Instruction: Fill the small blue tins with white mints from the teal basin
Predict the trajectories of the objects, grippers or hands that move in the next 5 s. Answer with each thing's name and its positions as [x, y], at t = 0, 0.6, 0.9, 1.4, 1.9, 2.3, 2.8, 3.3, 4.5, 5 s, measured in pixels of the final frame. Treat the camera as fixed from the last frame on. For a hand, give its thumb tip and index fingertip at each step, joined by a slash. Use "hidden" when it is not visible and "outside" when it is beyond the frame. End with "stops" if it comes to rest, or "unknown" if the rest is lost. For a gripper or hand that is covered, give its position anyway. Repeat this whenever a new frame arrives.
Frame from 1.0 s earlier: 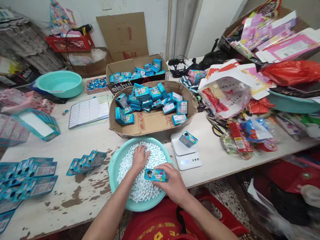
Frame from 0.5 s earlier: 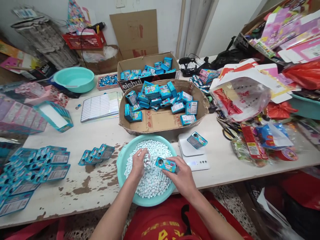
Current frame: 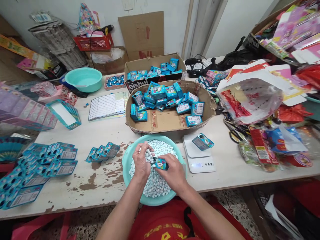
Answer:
small blue tin: [159, 163] [161, 160] [163, 160] [160, 157] [175, 161] [216, 170] [228, 171] [230, 174] [207, 148] [202, 145]
small blue tin: [202, 142] [202, 142] [202, 142] [202, 142] [202, 142] [202, 142] [202, 142] [202, 142] [165, 133] [108, 165]
handful of white mints: [149, 155] [153, 154] [147, 149] [143, 154] [147, 153] [197, 131] [189, 134] [181, 138] hidden hidden
left hand: [148, 141]/[147, 148] [151, 139]/[151, 147] [144, 136]/[145, 141] [143, 142]/[143, 147] [147, 140]/[147, 146] [197, 117]/[196, 127] [206, 116]/[203, 125] [187, 126]/[184, 133] [163, 137]/[161, 134] [110, 167]/[107, 171]
right hand: [158, 166]/[157, 157] [160, 162]/[160, 155] [162, 164]/[163, 155] [160, 162]/[161, 153] [173, 166]/[175, 156] [217, 171]/[218, 165] [230, 170]/[230, 166] [231, 172]/[232, 168] [207, 148]/[209, 144] [223, 151]/[224, 147]

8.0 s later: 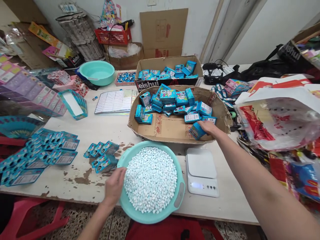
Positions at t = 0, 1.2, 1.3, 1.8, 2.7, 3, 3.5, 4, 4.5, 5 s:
small blue tin: [198, 129] [149, 178] [144, 176] [166, 181] [160, 184] [160, 183] [161, 184] [161, 185] [163, 183] [161, 180]
handful of white mints: hidden hidden hidden [146, 166] [147, 175] [147, 175] [149, 176] [153, 179] hidden hidden
left hand: [124, 172]/[125, 169] [151, 159]/[152, 158] [148, 161]/[149, 159] [148, 155]/[149, 155] [150, 160]/[147, 163] [150, 157]/[148, 163] [152, 157]/[150, 161] [155, 158]/[154, 162] [157, 159]/[158, 162] [157, 160]/[158, 161]
right hand: [194, 126]/[196, 124] [156, 178]/[155, 167] [146, 179]/[150, 165] [161, 184]/[165, 170] [155, 187]/[158, 179] [155, 186]/[157, 178] [156, 185]/[159, 176] [156, 186]/[159, 177] [158, 185]/[161, 175] [157, 183]/[160, 173]

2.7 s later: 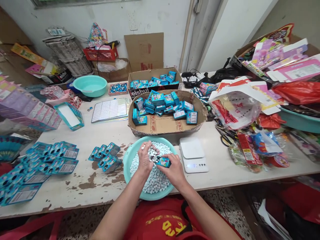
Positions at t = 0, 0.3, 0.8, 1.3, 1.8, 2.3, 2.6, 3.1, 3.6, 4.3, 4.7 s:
small blue tin: [163, 162] [163, 161] [164, 161] [164, 161] [165, 159] [163, 158] [166, 157] [175, 160] [163, 163] stops
left hand: [153, 142]/[151, 146] [153, 140]/[152, 146] [154, 140]/[153, 145] [157, 139]/[156, 143] [158, 139]/[159, 143] [159, 140]/[159, 143] [156, 139]/[157, 141] [162, 154]/[158, 155] [149, 144]/[148, 149] [150, 138]/[150, 145] [151, 138]/[152, 144]
right hand: [159, 165]/[160, 159] [159, 165]/[160, 158] [160, 163]/[161, 156] [160, 163]/[162, 156] [162, 162]/[162, 154] [160, 161]/[162, 153] [163, 161]/[166, 153] [170, 163]/[173, 156] [160, 165]/[161, 158] [157, 164]/[159, 155] [158, 164]/[159, 155]

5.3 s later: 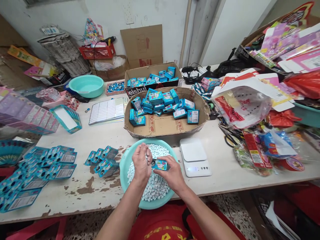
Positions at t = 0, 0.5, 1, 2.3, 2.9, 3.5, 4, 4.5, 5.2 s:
small blue tin: [159, 165] [192, 152] [201, 147] stops
small blue tin: [133, 117] [133, 117] [138, 112] [171, 172] [157, 165] [159, 163] [159, 161] [158, 160] [165, 165]
handful of white mints: hidden hidden hidden [148, 163] [145, 160] [148, 157] [148, 157] hidden hidden
left hand: [145, 142]/[145, 148] [143, 123]/[141, 121] [139, 117]/[135, 112] [149, 152]/[148, 154] [144, 147]/[144, 147] [147, 145]/[147, 146] [148, 143]/[148, 145] [149, 143]/[150, 146] [155, 156]/[154, 153]
right hand: [155, 169]/[158, 159] [190, 151]/[192, 146] [201, 145]/[207, 141] [165, 170]/[169, 162] [153, 168]/[153, 160] [153, 165]/[155, 157] [153, 163]/[155, 156] [152, 164]/[154, 156] [161, 169]/[165, 159]

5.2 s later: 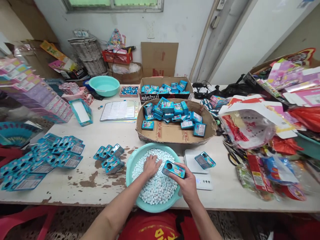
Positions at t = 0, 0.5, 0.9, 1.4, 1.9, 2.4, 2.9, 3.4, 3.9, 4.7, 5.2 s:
small blue tin: [174, 170] [173, 168] [167, 169] [165, 166] [164, 164] [165, 164] [162, 164] [174, 167] [227, 187] [236, 195] [238, 196]
handful of white mints: hidden [151, 165] [158, 163] [159, 161] [157, 158] [159, 156] [154, 160] [150, 162] [209, 145] [193, 153] [184, 157]
left hand: [160, 161]/[159, 158] [155, 154]/[154, 161] [154, 148]/[155, 153] [157, 147]/[155, 152] [156, 143]/[154, 146] [157, 141]/[157, 148] [160, 144]/[159, 151] [149, 148]/[151, 155] [212, 136]/[207, 143] [213, 135]/[207, 140] [188, 150]/[187, 152]
right hand: [170, 173]/[174, 164] [170, 171]/[173, 163] [163, 172]/[164, 163] [163, 169]/[163, 161] [160, 164]/[161, 158] [162, 165]/[163, 157] [161, 168]/[163, 160] [174, 171]/[177, 163] [228, 184]/[230, 182] [240, 190]/[242, 190] [241, 191]/[243, 190]

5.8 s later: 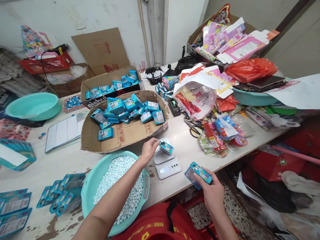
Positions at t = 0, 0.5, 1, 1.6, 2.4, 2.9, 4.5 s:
small blue tin: [166, 147] [166, 147] [141, 148] [68, 165] [65, 166] stops
small blue tin: [198, 175] [196, 173] [174, 156] [166, 151] [165, 152] [129, 182] [160, 149]
left hand: [160, 142]/[159, 143] [156, 137]/[159, 142] [133, 154]/[134, 154] [68, 165]/[65, 170] [123, 169]/[123, 175] [98, 165]/[104, 177] [113, 136]/[105, 131]
right hand: [195, 173]/[200, 168] [193, 170]/[198, 166] [169, 156]/[174, 151] [185, 156]/[188, 154] [159, 152]/[166, 147] [124, 186]/[122, 178] [160, 153]/[169, 144]

